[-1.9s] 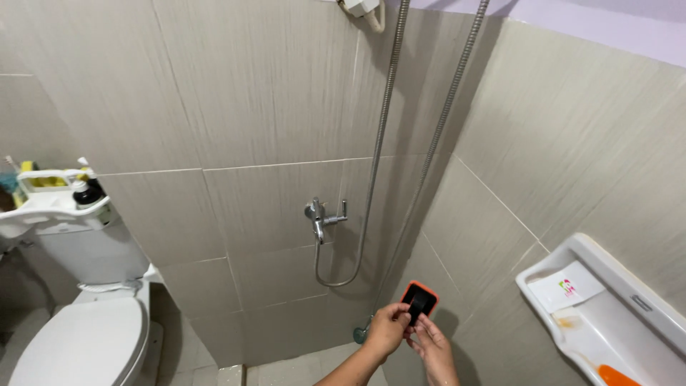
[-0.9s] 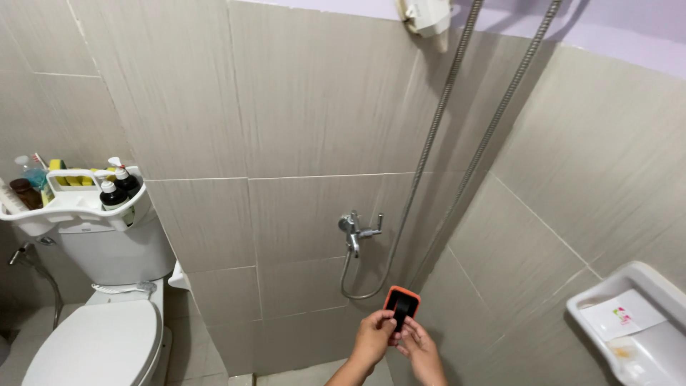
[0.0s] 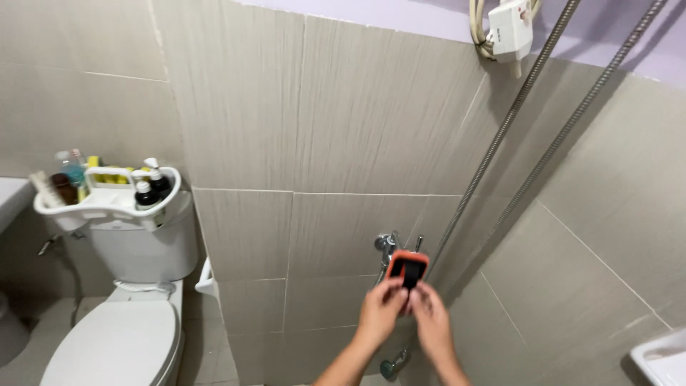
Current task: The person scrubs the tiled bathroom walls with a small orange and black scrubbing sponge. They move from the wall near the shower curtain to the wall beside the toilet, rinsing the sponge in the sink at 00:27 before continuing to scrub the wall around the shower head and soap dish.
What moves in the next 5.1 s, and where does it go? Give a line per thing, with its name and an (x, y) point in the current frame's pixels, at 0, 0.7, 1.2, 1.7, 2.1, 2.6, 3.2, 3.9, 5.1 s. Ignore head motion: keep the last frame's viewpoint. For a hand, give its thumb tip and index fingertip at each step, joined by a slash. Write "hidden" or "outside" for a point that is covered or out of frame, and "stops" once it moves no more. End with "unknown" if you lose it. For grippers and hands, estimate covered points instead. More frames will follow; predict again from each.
orange and black scrubbing sponge: (407, 271) (304, 177) (289, 160) (265, 152) (239, 237) (241, 269) (256, 287) (277, 212) (250, 310)
left hand: (404, 293)/(404, 284) (304, 193)/(304, 189) (291, 176)/(292, 172) (272, 172)/(277, 172) (241, 256)/(246, 254) (242, 289)/(245, 288) (258, 306)/(260, 305) (282, 232)/(288, 241) (252, 328)/(257, 327)
right hand: (415, 295)/(417, 284) (308, 183)/(306, 181) (295, 166)/(293, 161) (271, 159)/(265, 158) (236, 246)/(238, 245) (228, 288)/(235, 291) (252, 311)/(250, 298) (282, 220)/(276, 216) (238, 342)/(238, 343)

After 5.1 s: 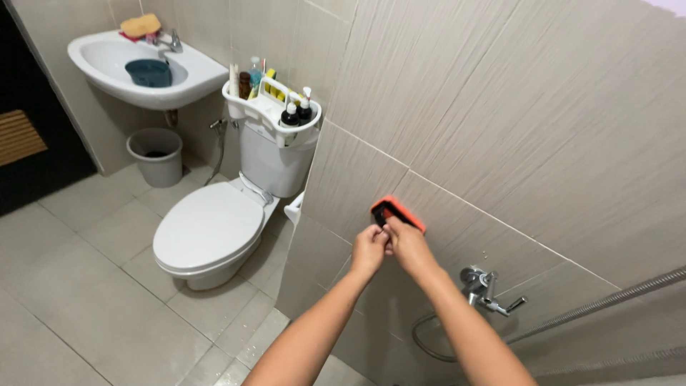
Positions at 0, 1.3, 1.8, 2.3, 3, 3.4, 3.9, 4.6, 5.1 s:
orange and black scrubbing sponge: (396, 217) (448, 217) (360, 197) (325, 214) (423, 196) (360, 185) (348, 209) (393, 142) (386, 158)
left hand: (385, 233)/(389, 235) (436, 231)/(439, 236) (356, 214)/(359, 215) (322, 232)/(325, 231) (411, 209)/(412, 212) (352, 201)/(355, 203) (342, 222)/(344, 225) (384, 157)/(389, 165) (374, 173)/(379, 180)
right hand: (381, 228)/(378, 230) (439, 226)/(435, 219) (345, 203)/(341, 204) (308, 211)/(308, 221) (415, 206)/(410, 196) (343, 197)/(341, 191) (332, 212)/(332, 211) (382, 153)/(380, 152) (369, 173)/(372, 173)

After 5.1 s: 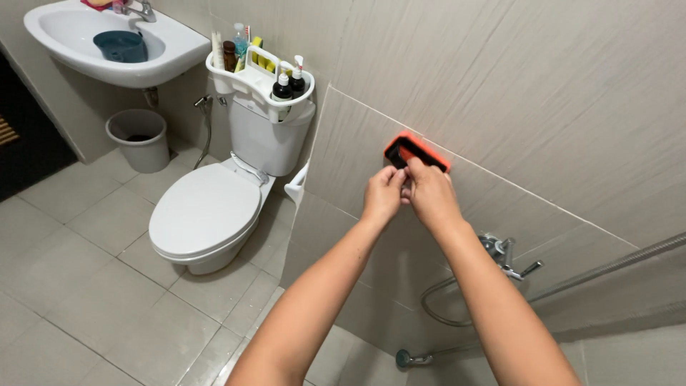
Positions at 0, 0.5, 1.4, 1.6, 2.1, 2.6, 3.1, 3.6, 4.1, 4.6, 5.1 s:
orange and black scrubbing sponge: (416, 155) (399, 198) (338, 204) (336, 208) (340, 230) (361, 227) (384, 182) (368, 158) (371, 196) (406, 231) (428, 149)
left hand: (401, 171)/(407, 179) (386, 213)/(390, 219) (328, 217)/(333, 220) (327, 222)/(332, 225) (334, 240)/(338, 245) (358, 234)/(362, 240) (384, 188)/(388, 197) (361, 165)/(369, 172) (366, 203)/(371, 210) (401, 236)/(405, 241) (427, 158)/(432, 164)
right hand: (401, 176)/(404, 174) (386, 219)/(387, 214) (331, 220)/(329, 221) (329, 225)/(327, 227) (331, 244)/(332, 249) (349, 238)/(355, 244) (377, 194)/(377, 190) (364, 166)/(367, 174) (361, 208)/(364, 211) (394, 249)/(394, 249) (427, 162)/(424, 158)

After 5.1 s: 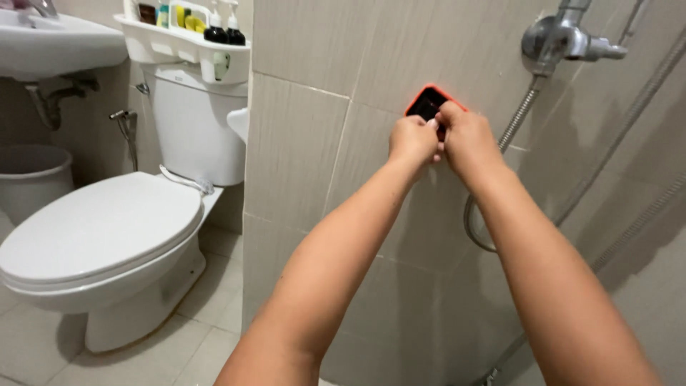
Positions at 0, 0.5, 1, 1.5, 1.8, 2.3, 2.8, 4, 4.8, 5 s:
orange and black scrubbing sponge: (436, 110) (415, 136) (397, 198) (359, 242) (354, 233) (343, 142) (300, 172) (370, 233) (371, 280) (393, 308)
left hand: (436, 123)/(440, 133) (409, 151)/(410, 154) (391, 211)/(394, 212) (353, 257)/(357, 259) (348, 247)/(349, 248) (339, 153)/(341, 158) (289, 188)/(295, 191) (360, 248)/(363, 251) (361, 296)/(365, 301) (385, 322)/(389, 327)
right hand: (439, 122)/(434, 121) (414, 148)/(410, 150) (391, 209)/(388, 218) (352, 256)/(352, 255) (347, 243)/(345, 244) (337, 149)/(339, 155) (288, 186)/(296, 190) (371, 250)/(370, 254) (366, 292)/(367, 300) (394, 319)/(389, 323)

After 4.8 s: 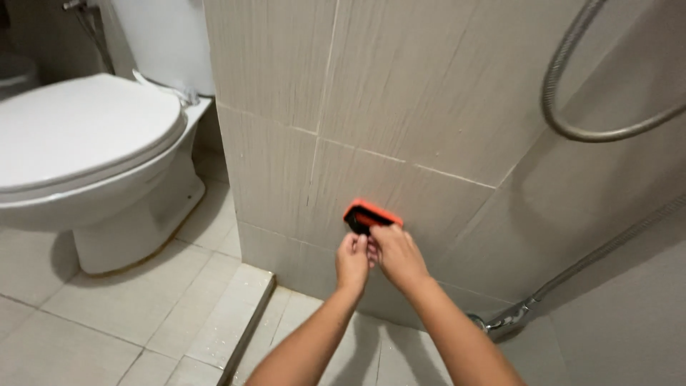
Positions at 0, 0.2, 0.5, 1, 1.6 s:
orange and black scrubbing sponge: (372, 220) (402, 243) (477, 218) (415, 181) (357, 224)
left hand: (362, 237)/(368, 242) (393, 257)/(398, 261) (466, 236)/(468, 243) (400, 203)/(407, 205) (346, 261)/(349, 252)
right hand: (373, 241)/(374, 249) (409, 262)/(404, 266) (486, 243)/(485, 242) (419, 199)/(421, 202) (360, 237)/(357, 237)

